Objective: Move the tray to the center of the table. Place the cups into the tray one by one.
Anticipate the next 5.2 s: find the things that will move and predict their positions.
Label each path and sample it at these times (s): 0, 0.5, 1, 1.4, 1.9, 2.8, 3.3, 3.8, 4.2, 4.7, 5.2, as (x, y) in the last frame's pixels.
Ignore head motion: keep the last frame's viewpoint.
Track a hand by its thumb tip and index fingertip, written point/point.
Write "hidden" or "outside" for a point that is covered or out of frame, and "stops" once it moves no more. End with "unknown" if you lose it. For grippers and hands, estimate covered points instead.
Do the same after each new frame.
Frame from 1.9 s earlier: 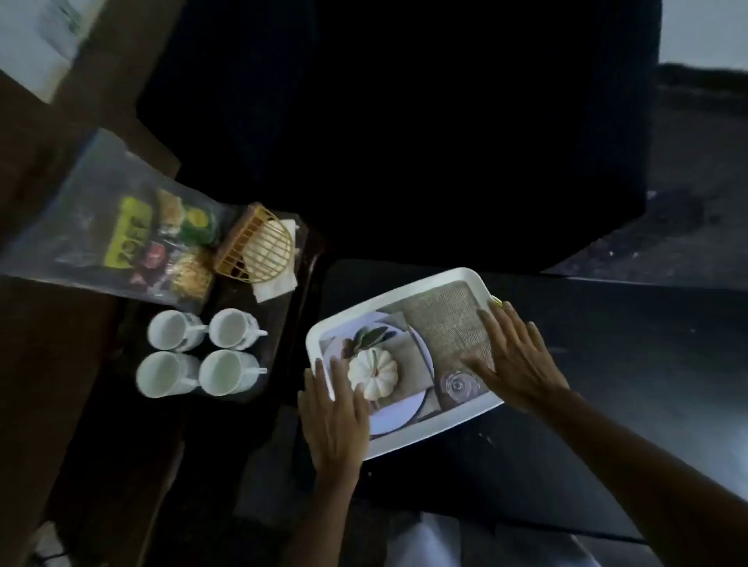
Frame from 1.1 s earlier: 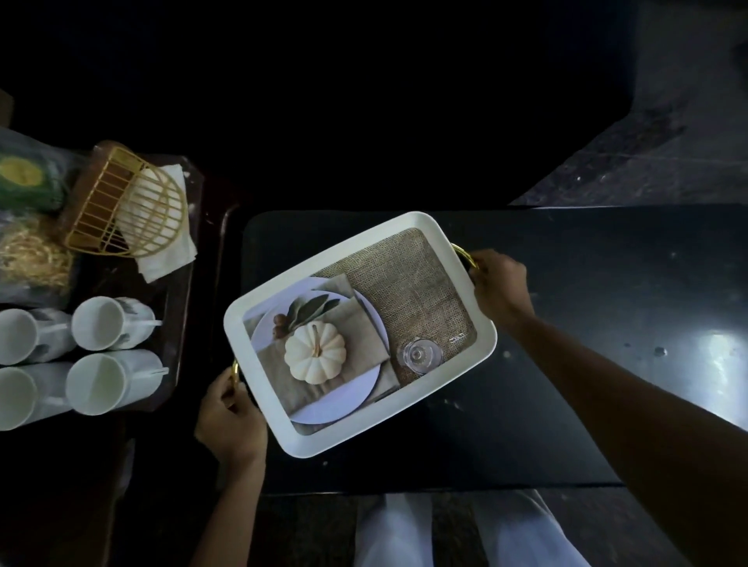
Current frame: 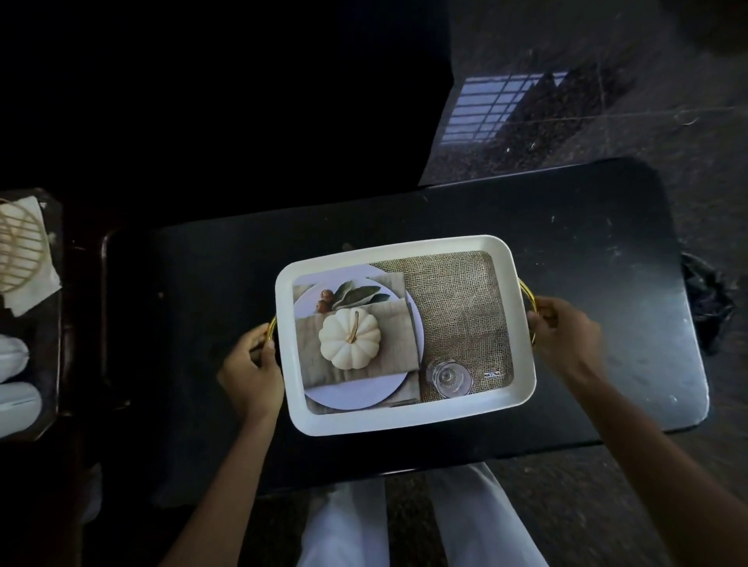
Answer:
white tray with gold handles: (404, 336) (412, 327) (428, 314) stops
plain white mug: (15, 409) (15, 409) (15, 409) (15, 409) (15, 409) (31, 420) (249, 411) (329, 381) stops
left hand: (265, 346)/(266, 327) (274, 334)/(276, 316) (252, 368)/(244, 350) (85, 508)/(75, 486) outside outside (199, 423)/(208, 404) (298, 387)/(301, 374) (302, 388)/(303, 374) (258, 394)/(267, 388) (88, 449)/(94, 445)
right hand: (533, 313)/(527, 304) (534, 309)/(531, 299) (530, 293)/(536, 296) (370, 364)/(370, 347) (32, 420)/(32, 402) (51, 424)/(49, 425) (278, 422)/(274, 407) (356, 386)/(352, 377) (360, 387)/(357, 375) (369, 387)/(359, 362) (201, 400)/(186, 383)

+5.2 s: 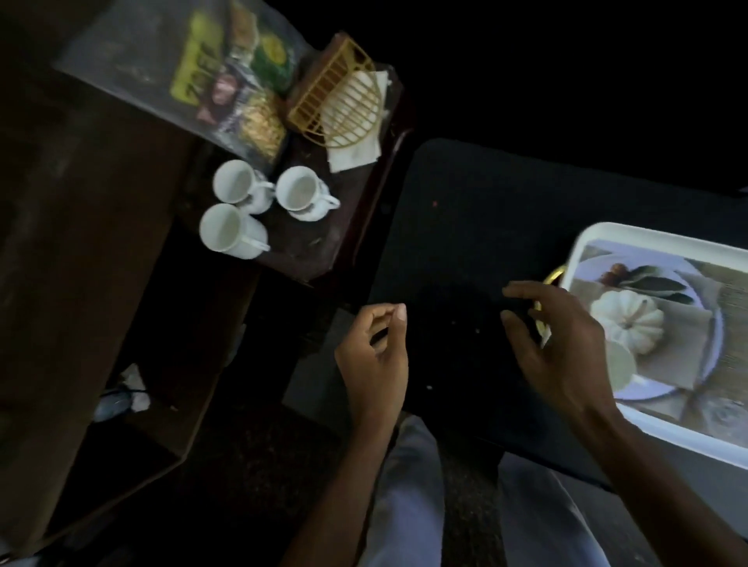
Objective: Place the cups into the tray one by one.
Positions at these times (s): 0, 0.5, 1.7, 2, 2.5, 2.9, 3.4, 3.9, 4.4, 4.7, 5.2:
small white teacup: (303, 193) (303, 193) (377, 232) (510, 271) (629, 300) (615, 307) (605, 311) stops
left hand: (399, 309)/(404, 309) (255, 230)/(258, 219) (331, 232)/(343, 220) (478, 263)/(488, 254) (614, 284)/(617, 285) (595, 291)/(605, 292) (590, 295)/(598, 295) (491, 291)/(496, 285) (245, 279)/(261, 265) (163, 247)/(176, 234) (198, 233)/(209, 223)
right hand: (509, 316)/(507, 293) (348, 225)/(351, 205) (402, 242)/(402, 240) (545, 285)/(541, 279) (674, 318)/(668, 311) (658, 323)/(655, 316) (646, 326)/(641, 317) (649, 306)/(651, 282) (387, 269)/(387, 248) (281, 248)/(283, 227) (260, 249)/(256, 242)

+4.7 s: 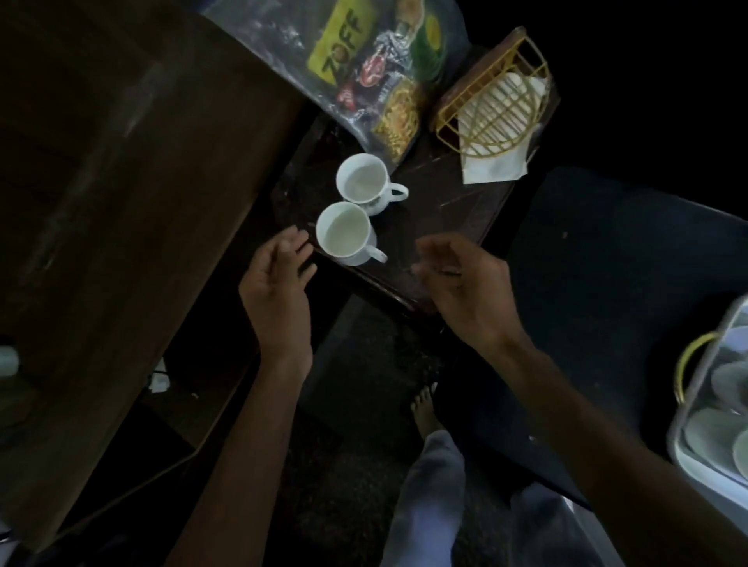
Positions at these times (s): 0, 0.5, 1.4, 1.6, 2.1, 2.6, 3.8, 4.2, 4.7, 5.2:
plain white mug: (346, 233) (349, 233) (618, 351) outside outside outside outside stops
left hand: (283, 245)/(294, 230) (314, 231)/(321, 220) (584, 348)/(598, 335) (730, 413)/(745, 403) outside outside (680, 445)/(697, 424) (503, 356)/(470, 296) (366, 211)/(336, 168) (358, 193)/(341, 174)
right hand: (418, 266)/(421, 242) (379, 260)/(375, 251) (663, 385)/(666, 379) outside outside outside outside (568, 392)/(602, 331) (414, 245)/(431, 194) (402, 202)/(401, 193)

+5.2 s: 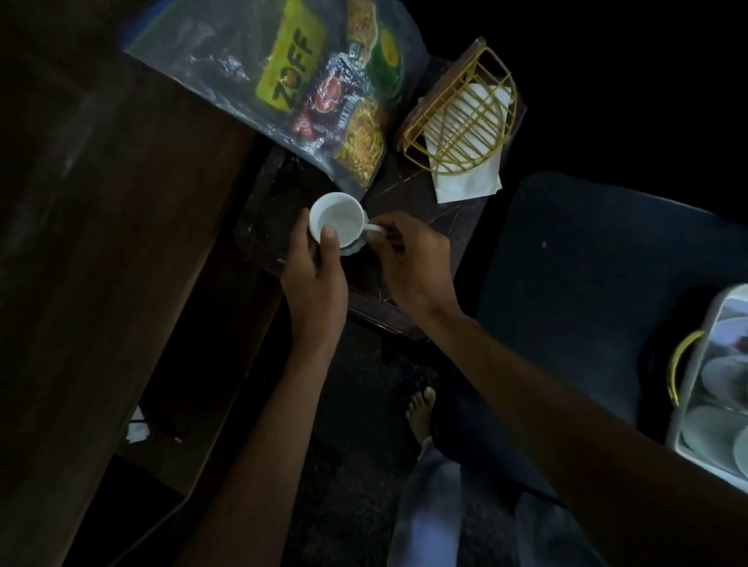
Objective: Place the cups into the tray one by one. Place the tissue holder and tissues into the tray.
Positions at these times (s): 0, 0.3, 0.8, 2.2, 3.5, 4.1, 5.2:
small white teacup: (338, 221) (392, 256) (626, 337) outside stops
gold wire tissue holder with wooden base: (458, 110) (458, 110) (458, 110) (458, 110) (458, 110) (458, 110) (570, 262)
left hand: (326, 228)/(306, 208) (360, 263)/(360, 241) (612, 343)/(605, 318) outside (522, 293)/(502, 234) (489, 171)/(485, 83) (678, 302)/(625, 221)
right hand: (375, 232)/(373, 223) (433, 268)/(429, 260) (676, 363)/(672, 350) outside (593, 349)/(640, 281) (509, 300)/(556, 241) (671, 307)/(690, 245)

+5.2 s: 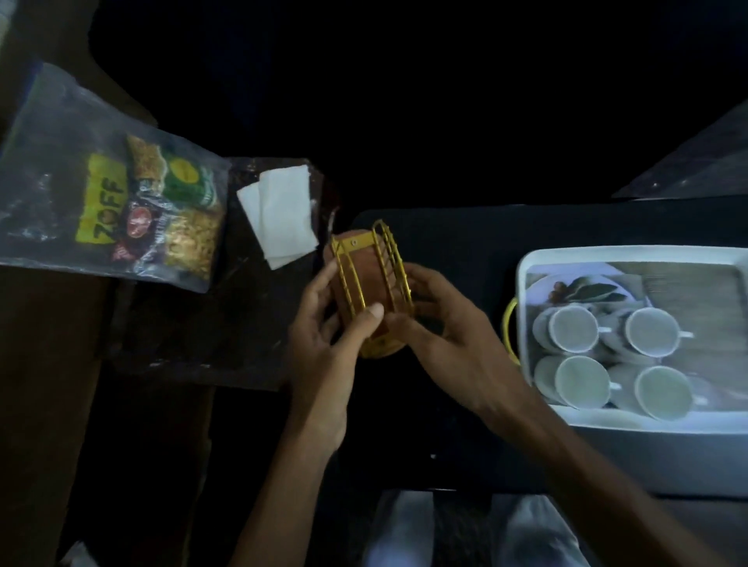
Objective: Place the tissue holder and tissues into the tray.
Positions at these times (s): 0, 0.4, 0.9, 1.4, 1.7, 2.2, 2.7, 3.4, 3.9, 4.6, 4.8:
gold wire tissue holder with wooden base: (372, 288) (576, 336) outside (741, 358) (726, 358) (718, 357) stops
white folded tissues: (280, 215) (280, 215) (280, 215) (280, 215) (280, 215) (280, 215) (280, 215) (273, 214) (285, 233) (340, 267) (364, 273)
left hand: (378, 310)/(344, 260) (636, 367)/(594, 309) outside outside outside (715, 336)/(670, 269) (323, 290)/(298, 263) (251, 245)/(251, 238) (265, 242)/(247, 248) (331, 270)/(290, 251) (349, 274)/(334, 253)
right hand: (389, 312)/(392, 262) (648, 378)/(653, 331) outside outside outside (719, 338)/(727, 275) (387, 307)/(397, 239) (302, 235)/(322, 227) (312, 260)/(315, 253) (371, 300)/(373, 286) (393, 289)/(392, 291)

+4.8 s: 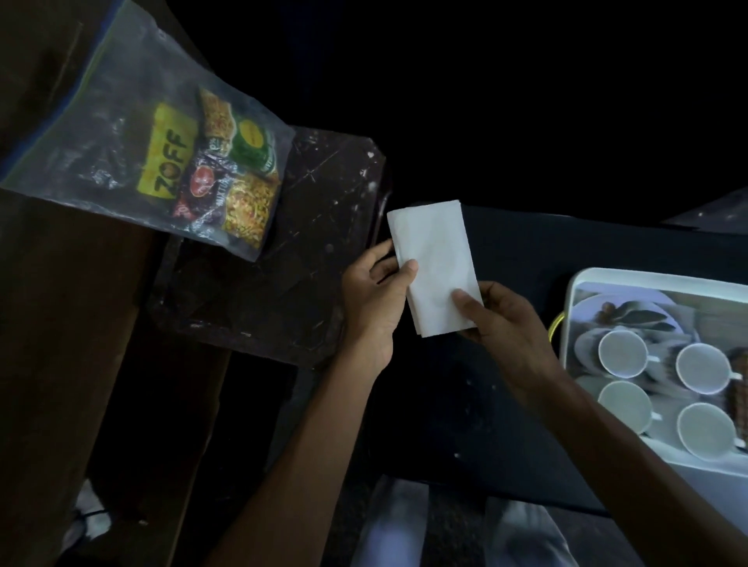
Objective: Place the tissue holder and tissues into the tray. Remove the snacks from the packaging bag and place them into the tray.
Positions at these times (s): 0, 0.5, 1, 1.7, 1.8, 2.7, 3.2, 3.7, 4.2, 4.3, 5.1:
white folded tissues: (435, 268) (551, 299) outside outside outside stops
clear ZOFF zip bag of snacks: (158, 143) (158, 143) (158, 143) (158, 143) (158, 143) (158, 143) (158, 143) (214, 146) (388, 224) (476, 291) outside
left hand: (413, 266)/(397, 242) (530, 267)/(517, 252) outside outside outside (577, 337)/(541, 274) (160, 251)/(111, 249) (43, 120)/(58, 151) unknown
right hand: (459, 288)/(454, 290) (586, 325)/(581, 329) outside outside outside (606, 357)/(633, 283) (383, 324)/(422, 245) (344, 311)/(402, 237) unknown

